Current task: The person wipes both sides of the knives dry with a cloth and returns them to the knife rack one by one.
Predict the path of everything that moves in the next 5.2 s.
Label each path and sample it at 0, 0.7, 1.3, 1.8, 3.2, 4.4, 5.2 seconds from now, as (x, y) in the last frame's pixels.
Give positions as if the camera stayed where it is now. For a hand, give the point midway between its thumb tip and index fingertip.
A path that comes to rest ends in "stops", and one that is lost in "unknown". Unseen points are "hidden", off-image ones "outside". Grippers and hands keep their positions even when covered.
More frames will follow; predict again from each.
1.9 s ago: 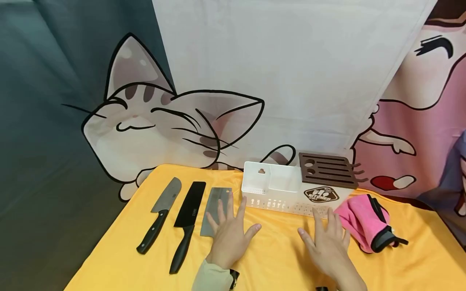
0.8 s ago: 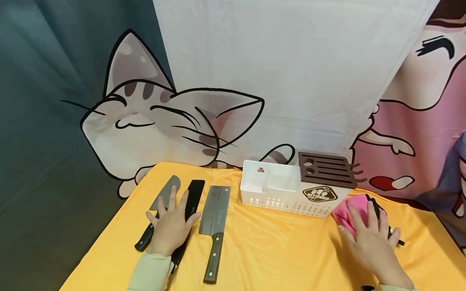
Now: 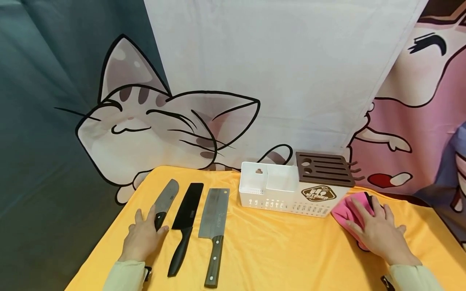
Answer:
steel knife with black riveted handle: (160, 212) (161, 212) (159, 211) (157, 208) (197, 201) (258, 240) (273, 236)
pink cloth with black trim: (359, 216) (358, 217) (359, 215) (370, 211) (361, 218) (316, 224) (269, 234)
left hand: (159, 217) (155, 226) (152, 228) (149, 224) (190, 219) (242, 255) (262, 250)
right hand: (348, 210) (348, 214) (356, 216) (375, 207) (379, 211) (323, 224) (271, 241)

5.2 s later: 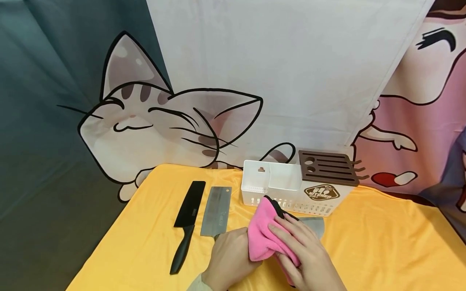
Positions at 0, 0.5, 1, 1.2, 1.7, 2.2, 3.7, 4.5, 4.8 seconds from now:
pink cloth with black trim: (272, 234) (277, 228) (288, 222) (295, 220) (310, 219) (325, 215) (279, 227) (297, 220) (304, 220)
left hand: (264, 250) (263, 249) (258, 245) (259, 244) (259, 243) (256, 242) (260, 249) (259, 242) (257, 242)
right hand: (273, 241) (271, 237) (281, 228) (291, 225) (312, 221) (332, 215) (279, 233) (296, 225) (307, 224)

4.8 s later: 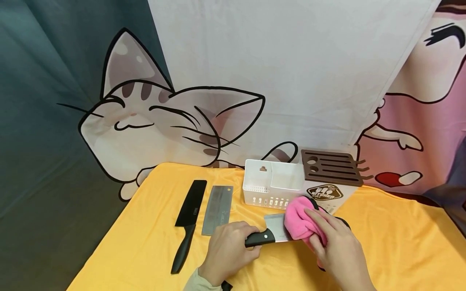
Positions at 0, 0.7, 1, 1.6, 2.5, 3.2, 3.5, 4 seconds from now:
pink cloth with black trim: (307, 221) (325, 216) (318, 215) (302, 222) (284, 230) (277, 234) (278, 235) (281, 232)
right hand: (310, 224) (331, 216) (324, 219) (304, 228) (284, 242) (277, 248) (277, 249) (283, 245)

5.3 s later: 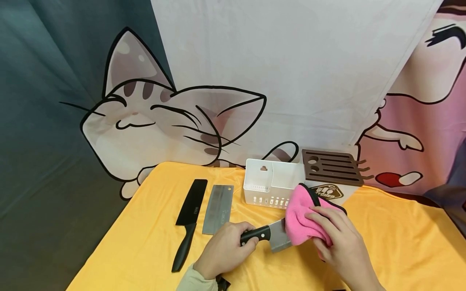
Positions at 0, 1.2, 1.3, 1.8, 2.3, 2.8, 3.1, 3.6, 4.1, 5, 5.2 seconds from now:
steel knife with black riveted handle: (272, 232) (274, 229) (275, 229) (277, 230) (279, 229) (278, 229) (277, 231) (273, 232) (270, 231) (256, 223) (253, 216)
pink cloth with black trim: (310, 217) (287, 232) (283, 234) (272, 240) (275, 238) (283, 232) (291, 226) (300, 222) (309, 218) (328, 218) (328, 217)
left hand: (258, 239) (256, 239) (255, 237) (259, 241) (256, 241) (259, 240) (258, 240) (258, 240) (254, 239) (233, 230) (228, 223)
right hand: (309, 226) (289, 244) (282, 249) (272, 254) (275, 247) (286, 241) (296, 236) (305, 230) (315, 225) (333, 225) (332, 224)

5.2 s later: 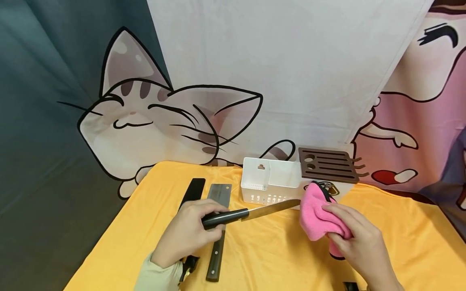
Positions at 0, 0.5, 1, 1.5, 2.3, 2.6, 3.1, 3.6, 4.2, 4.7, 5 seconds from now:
steel knife with black riveted handle: (250, 213) (260, 173) (277, 145) (295, 138) (323, 123) (332, 128) (327, 138) (324, 141) (320, 138) stops
pink cloth with black trim: (323, 214) (321, 215) (319, 214) (317, 215) (312, 216) stops
left hand: (225, 221) (232, 177) (251, 142) (275, 130) (319, 95) (331, 94) (327, 107) (326, 122) (317, 116) (273, 104) (244, 132)
right hand: (327, 221) (324, 220) (322, 220) (319, 220) (314, 221) stops

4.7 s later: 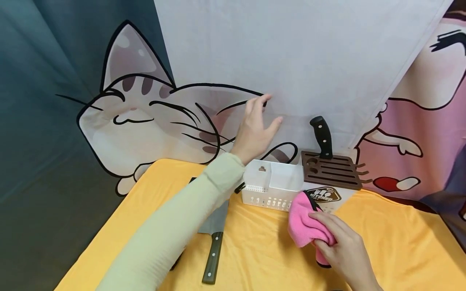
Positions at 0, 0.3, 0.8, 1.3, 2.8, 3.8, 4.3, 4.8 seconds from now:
all-black knife: (177, 260) (177, 260) (177, 260) (177, 260) (184, 214) (229, 202) (253, 218) (268, 231)
pink cloth with black trim: (310, 221) (311, 222) (310, 221) (310, 221) (310, 221) (313, 221) (310, 229) (285, 241)
left hand: (278, 106) (247, 133) (207, 190) (187, 225) (179, 228) (219, 225) (232, 241) (242, 255)
right hand: (312, 227) (312, 227) (312, 227) (312, 227) (311, 227) (319, 227) (314, 237) (287, 251)

